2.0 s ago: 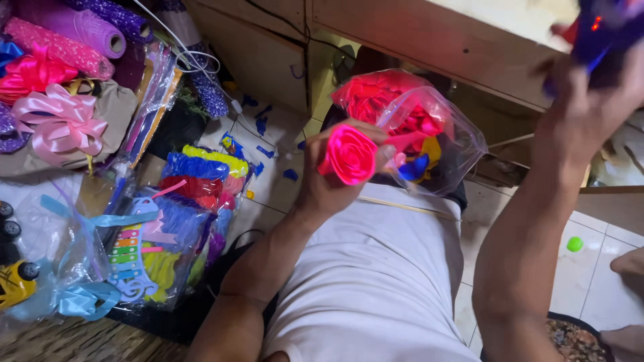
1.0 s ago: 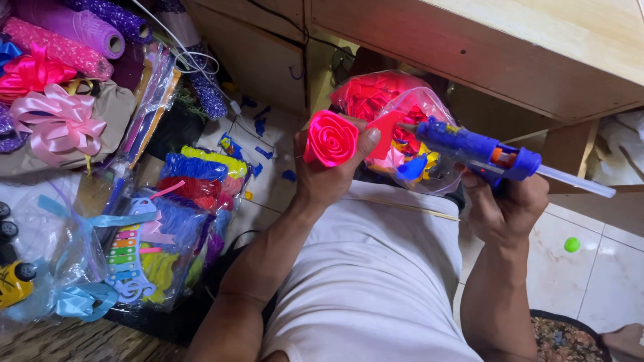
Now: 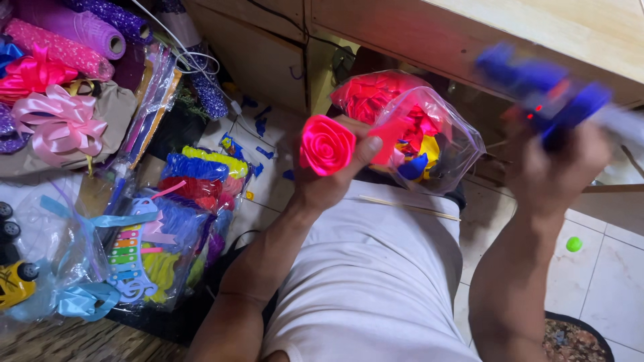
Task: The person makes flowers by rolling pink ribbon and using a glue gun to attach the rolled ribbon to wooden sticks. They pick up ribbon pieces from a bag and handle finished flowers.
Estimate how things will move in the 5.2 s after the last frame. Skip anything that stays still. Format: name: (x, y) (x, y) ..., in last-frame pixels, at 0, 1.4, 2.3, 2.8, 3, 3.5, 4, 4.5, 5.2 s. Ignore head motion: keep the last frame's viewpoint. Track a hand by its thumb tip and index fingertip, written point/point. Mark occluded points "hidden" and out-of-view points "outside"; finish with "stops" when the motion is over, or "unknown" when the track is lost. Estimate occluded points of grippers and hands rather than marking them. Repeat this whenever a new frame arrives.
pink ribbon rose on a stick: (327, 145) (402, 169) (484, 160) (423, 166) (419, 165) (420, 160) (407, 152) (414, 162) (393, 193)
blue glue gun: (543, 90) (557, 15) stops
pink ribbon petal: (387, 139) hidden (384, 140) (393, 154) (392, 156) (394, 161) hidden hidden hidden
left hand: (376, 140)/(370, 136) (385, 165)/(390, 150) (377, 135)/(369, 145) (392, 158)/(382, 166) (395, 160)/(386, 166) (393, 178)/(391, 150) (400, 176)/(372, 135) (413, 213)/(398, 122) (426, 229)/(426, 186)
right hand: (529, 116)/(529, 115) (385, 185)/(426, 120) (428, 163)/(450, 176) (408, 163)/(413, 172) (408, 163)/(411, 176) (406, 164)/(409, 170) (398, 165)/(399, 172) (399, 201)/(407, 189) (392, 204)/(387, 193)

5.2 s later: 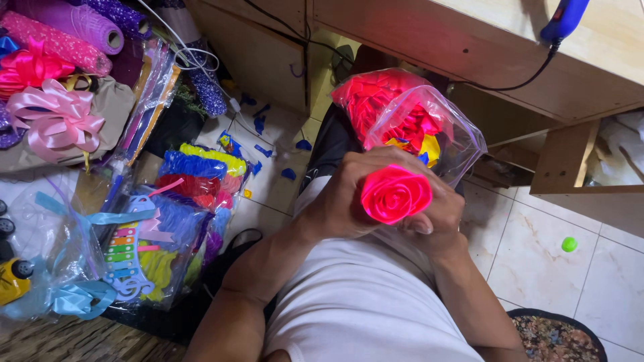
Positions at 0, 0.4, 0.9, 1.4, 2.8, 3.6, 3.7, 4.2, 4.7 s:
pink ribbon rose on a stick: (395, 194) (333, 165) (365, 187) (369, 169) (364, 163) (358, 159) (354, 159) (340, 137) (342, 138)
blue glue gun: (565, 18) (565, 18) (565, 18) (565, 18) (565, 18) (585, 7) (596, 10) (495, 143) (484, 143)
pink ribbon petal: hidden hidden (408, 128) (446, 152) (420, 137) (414, 144) (411, 143) (389, 119) (388, 120)
left hand: (429, 230)/(430, 187) (390, 181)/(389, 165) (410, 201)/(410, 180) (411, 178)/(405, 164) (403, 167)/(396, 150) (399, 162)/(387, 146) (396, 159)/(383, 145) (377, 134)/(357, 125) (378, 136)/(358, 128)
right hand: (394, 204)/(389, 193) (415, 129)/(422, 121) (401, 133)/(404, 123) (459, 136)/(459, 127) (427, 154)/(449, 152) outside/(576, 1) outside/(586, 9) (482, 162)/(483, 161) (471, 162)/(473, 159)

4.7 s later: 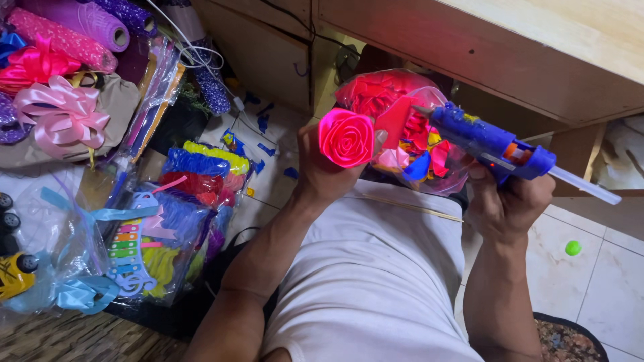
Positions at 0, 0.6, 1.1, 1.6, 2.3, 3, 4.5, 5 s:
pink ribbon rose on a stick: (346, 138) (333, 132) (360, 163) (379, 177) (412, 168) (612, 223) (433, 150) (428, 155)
blue glue gun: (490, 144) (457, 168) (605, 35) (578, 15) (577, 21) stops
pink ribbon petal: (393, 120) (382, 112) (416, 152) (429, 174) (443, 163) (401, 125) (405, 140) hidden
left hand: (382, 136)/(363, 128) (374, 126)/(357, 123) (400, 167)/(389, 150) (402, 182)/(404, 162) (396, 166)/(388, 173) (383, 140)/(383, 139) (409, 189)/(395, 146) (416, 184)/(386, 140)
right hand: (476, 163)/(478, 160) (457, 186)/(467, 186) (576, 50)/(580, 68) (559, 7)/(587, 12) (400, 197)/(436, 122) (521, 186)/(536, 180) (422, 165)/(422, 170) (414, 171)/(415, 176)

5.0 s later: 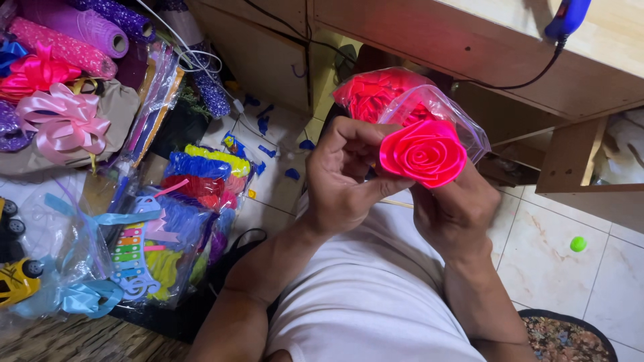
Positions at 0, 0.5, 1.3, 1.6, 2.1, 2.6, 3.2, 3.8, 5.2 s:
pink ribbon rose on a stick: (424, 154) (396, 185) (399, 189) (387, 180) (337, 156) (364, 170) (373, 159) (352, 141) (338, 133)
blue glue gun: (569, 17) (569, 17) (569, 17) (569, 17) (569, 17) (569, 17) (569, 17) (605, 24) (469, 163)
pink ribbon petal: hidden hidden hidden hidden hidden (450, 136) (427, 152) (405, 131) (389, 116)
left hand: (411, 183)/(380, 140) (419, 231)/(429, 130) (447, 234)/(452, 196) (407, 226)/(428, 185) (382, 204)/(381, 176) (408, 186)/(401, 167) (404, 174)/(397, 152) (396, 150)/(380, 143) (398, 156)/(383, 139)
right hand: (410, 170)/(412, 175) (407, 208)/(406, 194) (411, 197)/(407, 192) (402, 183)/(407, 168) (407, 130)/(411, 124) (471, 125)/(476, 124) (473, 120)/(479, 109) (570, 30)/(583, 32) (467, 184)/(483, 170)

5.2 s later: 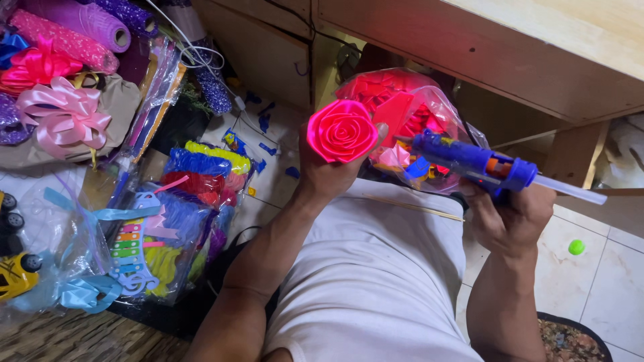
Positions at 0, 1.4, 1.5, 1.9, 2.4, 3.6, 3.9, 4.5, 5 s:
pink ribbon rose on a stick: (342, 132) (384, 179) (391, 184) (425, 176) (407, 167) (451, 160) (449, 157) (437, 151) (436, 148)
blue glue gun: (473, 164) (573, 19) stops
pink ribbon petal: (393, 116) (435, 183) (440, 188) hidden hidden (409, 158) (409, 158) (398, 143) hidden
left hand: (401, 156)/(386, 139) (403, 200)/(409, 168) (408, 202)/(413, 172) (397, 176)/(381, 182) (404, 163)/(381, 174) (414, 174)/(400, 168) (414, 174)/(403, 164) (420, 179)/(393, 126) (420, 182)/(391, 124)
right hand: (470, 185)/(485, 172) (549, 38)/(569, 29) (496, 98)/(490, 86) (451, 146)/(459, 124) (409, 162)/(416, 184) (435, 161)/(449, 187) (436, 160)/(445, 187) (422, 166)/(429, 180) (421, 172)/(424, 180)

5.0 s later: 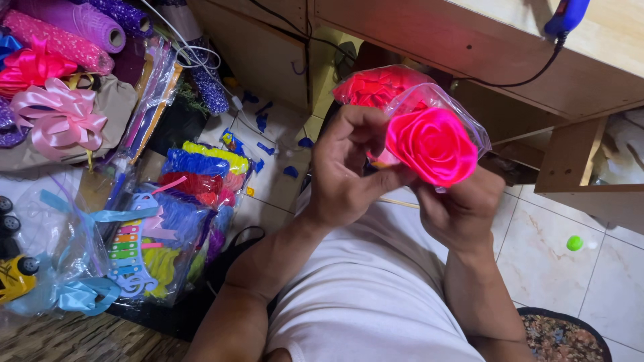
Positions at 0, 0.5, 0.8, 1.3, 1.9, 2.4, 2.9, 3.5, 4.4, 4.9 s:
pink ribbon rose on a stick: (433, 147) (409, 188) (406, 189) (363, 162) (356, 159) (382, 153) (361, 150) (373, 187) (339, 136) (339, 136)
blue glue gun: (567, 16) (567, 16) (567, 16) (567, 16) (567, 16) (567, 16) (567, 16) outside (495, 146) (476, 157)
pink ribbon petal: hidden hidden hidden hidden (428, 132) (431, 146) (417, 143) (437, 175) (396, 119) (393, 121)
left hand: (417, 181)/(388, 124) (448, 222)/(451, 169) (443, 211)/(449, 178) (410, 200)/(411, 164) (393, 175)/(394, 148) (413, 187)/(403, 138) (388, 164)/(378, 147) (412, 188)/(409, 178) (402, 168)/(395, 144) (401, 168)/(395, 145)
right hand: (418, 171)/(421, 179) (414, 195)/(423, 208) (404, 189)/(410, 194) (431, 137)/(435, 127) (439, 133)/(434, 125) (430, 151)/(443, 129) (447, 131)/(455, 111) outside (482, 163)/(485, 155) (469, 170)/(480, 166)

